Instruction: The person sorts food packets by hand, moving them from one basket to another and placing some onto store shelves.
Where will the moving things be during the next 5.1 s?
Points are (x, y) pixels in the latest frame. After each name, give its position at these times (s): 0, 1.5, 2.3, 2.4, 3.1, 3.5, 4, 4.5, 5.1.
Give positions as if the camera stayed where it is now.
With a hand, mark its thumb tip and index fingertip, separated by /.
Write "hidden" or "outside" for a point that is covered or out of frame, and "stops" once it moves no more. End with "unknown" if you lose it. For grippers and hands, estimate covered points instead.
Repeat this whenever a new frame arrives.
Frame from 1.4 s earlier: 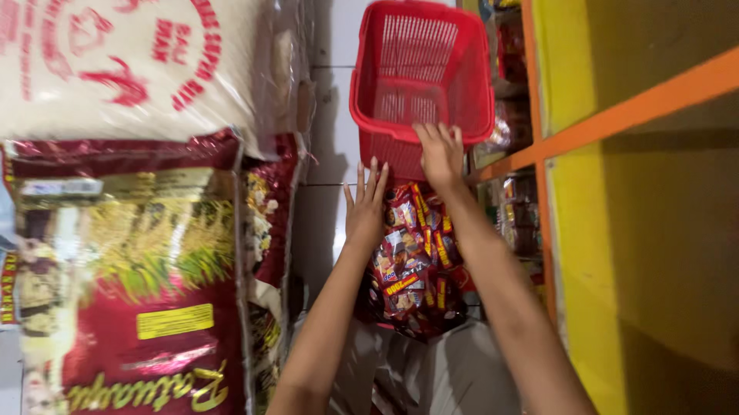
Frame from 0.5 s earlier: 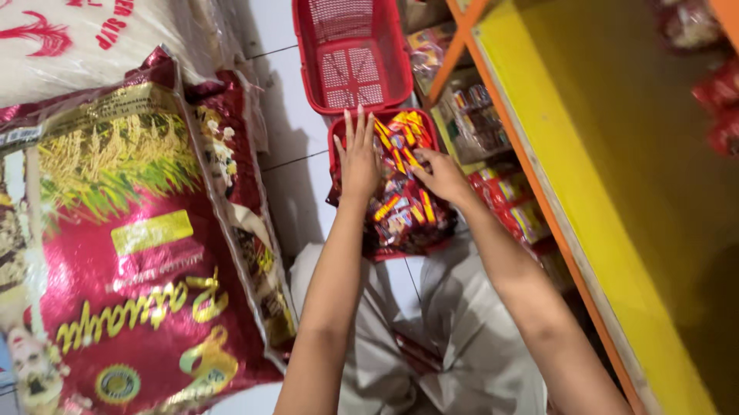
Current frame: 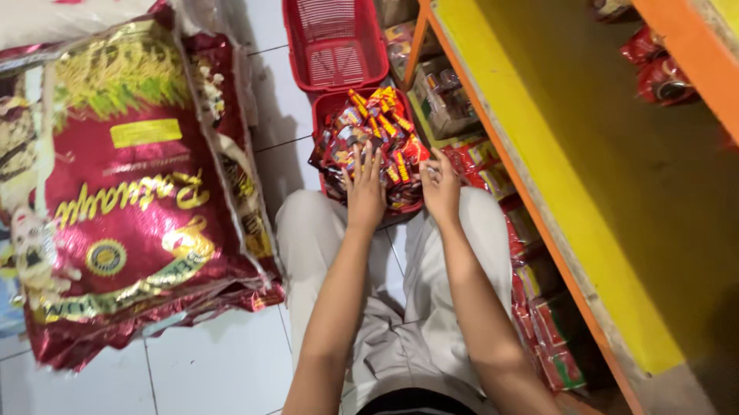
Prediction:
maroon snack packet with yellow strip: hidden (391, 122) (389, 66) (390, 100) (397, 114) (397, 114) (397, 114) (393, 112) (394, 130)
left hand: (379, 186)/(377, 149) (364, 97)/(353, 38) (345, 51)/(350, 52) (341, 50)/(345, 51) (321, 49)/(328, 43) (315, 46)/(321, 41) (317, 60)/(325, 56) (324, 68)/(332, 65) (329, 62)/(336, 59)
right hand: (423, 168)/(433, 150) (391, 120)/(391, 116) (407, 71)/(403, 68) (405, 92)/(404, 92) (381, 104)/(389, 97) (372, 113)/(379, 95) (376, 152)/(359, 141) (402, 140)/(388, 96) (396, 131)/(396, 117)

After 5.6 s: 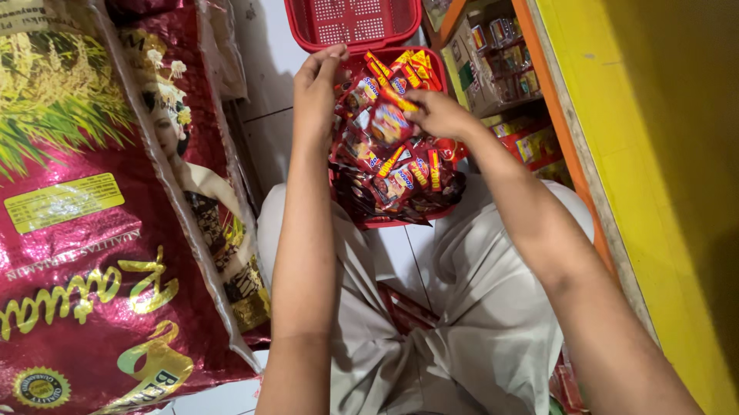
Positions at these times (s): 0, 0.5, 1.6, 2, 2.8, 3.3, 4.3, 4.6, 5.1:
maroon snack packet with yellow strip: (390, 119) (395, 114) (397, 129) (396, 134) (390, 130) (399, 130) stops
small bunch of maroon snack packets: (365, 88) (365, 88) (365, 88) (365, 88) (365, 88) (365, 88) (364, 88) (366, 92) (379, 69)
left hand: (333, 57)/(342, 48) (348, 82)/(358, 74) (352, 60)/(362, 53) (325, 53)/(336, 46) (320, 50)/(329, 41) (317, 51)/(323, 39) (321, 55)/(337, 46) (333, 62)/(347, 53) (335, 62)/(347, 52)
right hand: (403, 118)/(401, 103) (443, 93)/(448, 68) (423, 117)/(416, 107) (422, 110)/(423, 89) (384, 150)/(369, 130) (394, 104)/(421, 61) (389, 97)/(394, 86) (382, 93)/(394, 81) (408, 77)/(414, 80)

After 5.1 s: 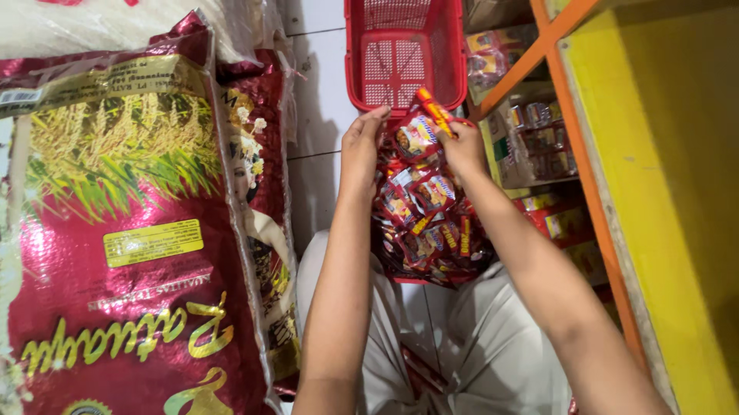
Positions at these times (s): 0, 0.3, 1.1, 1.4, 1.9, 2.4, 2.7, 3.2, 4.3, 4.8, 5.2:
maroon snack packet with yellow strip: (434, 193) (434, 193) (419, 188) (434, 170) (435, 150) (409, 171) (404, 165) (406, 142) (370, 64) (370, 64) hidden
small bunch of maroon snack packets: (419, 130) (439, 110) (393, 88) stops
dark maroon snack packet: hidden hidden hidden hidden hidden hidden hidden hidden (397, 199) (400, 155) (403, 85)
left hand: (378, 118)/(389, 110) (382, 122)/(392, 116) (385, 137)/(387, 132) (371, 162)/(353, 146) (373, 174)/(368, 155) (394, 168)/(375, 145) (390, 182)/(381, 152) (369, 123)/(371, 117) (363, 94)/(374, 87) (365, 92)/(376, 84) (376, 102)/(382, 100)
right hand: (436, 134)/(442, 137) (456, 117)/(454, 109) (430, 185)/(436, 171) (446, 158)/(452, 146) (450, 137)/(453, 122) (415, 184)/(432, 166) (410, 181)/(432, 162) (418, 154)/(434, 121) (397, 178)/(383, 177) (420, 146)/(415, 138) (446, 96)/(445, 84)

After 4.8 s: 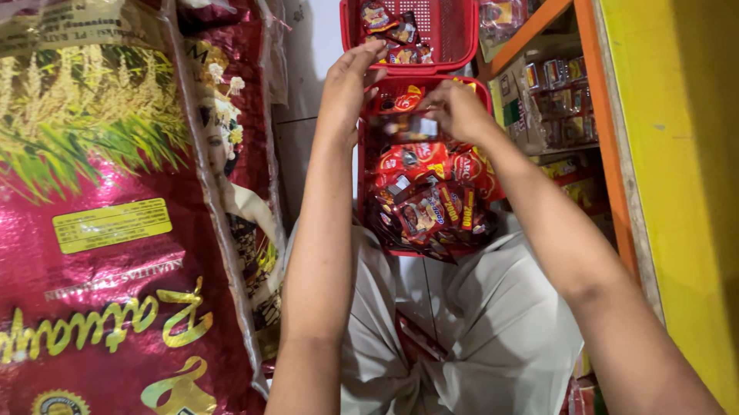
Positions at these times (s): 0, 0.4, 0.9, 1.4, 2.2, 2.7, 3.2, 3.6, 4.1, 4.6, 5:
dark maroon snack packet: (406, 127) (413, 46) hidden hidden hidden hidden hidden hidden hidden hidden hidden
large handful of maroon snack packets: (427, 210) (427, 210) (420, 189) (414, 192) (438, 41) (412, 11) stops
left hand: (369, 53)/(382, 44) (382, 66)/(388, 63) (406, 179)/(378, 145) (411, 193)/(378, 152) (428, 78)/(425, 23) (453, 94)/(474, 47) (482, 231)/(476, 227) (604, 399)/(595, 395) outside (644, 394)/(632, 373) (600, 309)/(576, 284)
right hand: (429, 118)/(424, 108) (462, 60)/(462, 46) (434, 199)/(437, 147) (431, 211)/(419, 160) (448, 79)/(471, 37) (475, 75)/(482, 46) (450, 55)/outside (464, 132)/(459, 106) (436, 140)/(435, 128) (438, 138)/(439, 126) (441, 137)/(442, 123)

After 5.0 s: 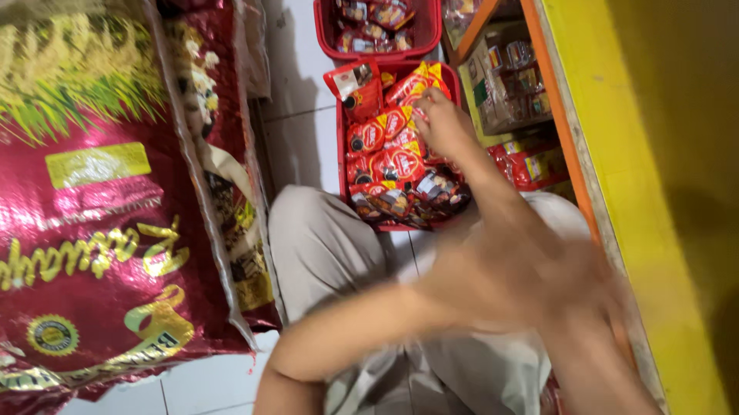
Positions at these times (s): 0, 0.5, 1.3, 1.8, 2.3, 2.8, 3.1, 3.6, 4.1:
handful of maroon snack packets: (383, 203) (405, 208) (406, 203) (404, 160) (416, 64) (382, 39) stops
few dark maroon snack packets: hidden hidden hidden hidden (412, 176) (401, 185) (393, 141) (399, 129) (402, 98)
left hand: (543, 209)/(521, 192) (387, 239)/(397, 194) (388, 192)/(390, 194) (390, 146)/(391, 140) (397, 128)/(380, 120) (386, 176)/(385, 171) (380, 140)/(381, 136) (394, 118)/(389, 113) (346, 110)/(350, 109)
right hand: (415, 117)/(415, 105) (430, 236)/(414, 181) (422, 203)/(405, 180) (410, 150)/(411, 139) (431, 56)/(431, 50) (447, 167)/(452, 170) (437, 209)/(443, 200) (409, 132)/(409, 127) (413, 77)/(414, 73)

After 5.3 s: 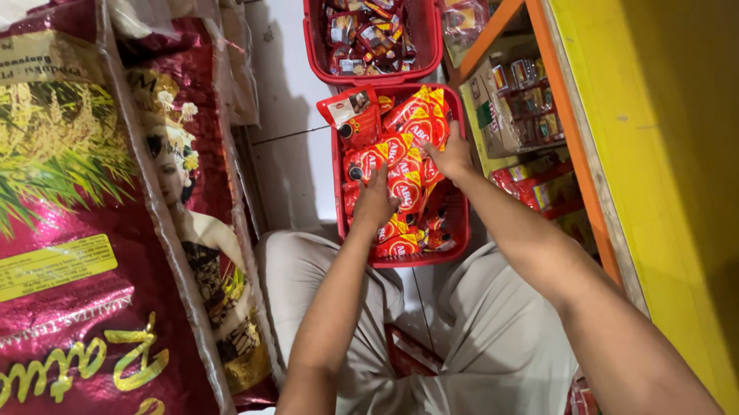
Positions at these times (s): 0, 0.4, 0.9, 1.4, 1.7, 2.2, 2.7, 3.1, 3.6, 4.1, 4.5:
bunch of red ABC sauce pouches: (423, 121) (422, 129) (406, 37) (350, 43) stops
red ABC sauce pouch: hidden hidden (413, 119) (413, 115) (416, 106) (401, 107) (401, 121) (398, 136) (396, 138) (391, 133) (418, 104)
red ABC sauce pouch: (376, 160) (376, 160) (376, 160) (376, 160) (376, 160) (376, 160) (376, 160) (387, 164) (379, 169) (383, 165) (402, 149)
left hand: (401, 203)/(382, 162) (404, 198)/(374, 163) (407, 198)/(377, 165) (397, 196)/(379, 164) (387, 182)/(375, 153) (356, 167)/(343, 146) (343, 149)/(346, 139) (367, 154)/(349, 137) (363, 177)/(358, 160) (359, 167)/(353, 155) (343, 155)/(342, 143)
right hand: (422, 145)/(448, 124) (436, 133)/(441, 121) (428, 55)/(424, 45) (436, 109)/(446, 104) (435, 104)/(437, 102) (428, 103)/(424, 102) (414, 121)/(410, 122) (409, 158)/(417, 151) (379, 151)/(411, 137) (397, 152)/(405, 141) (426, 123)/(439, 107)

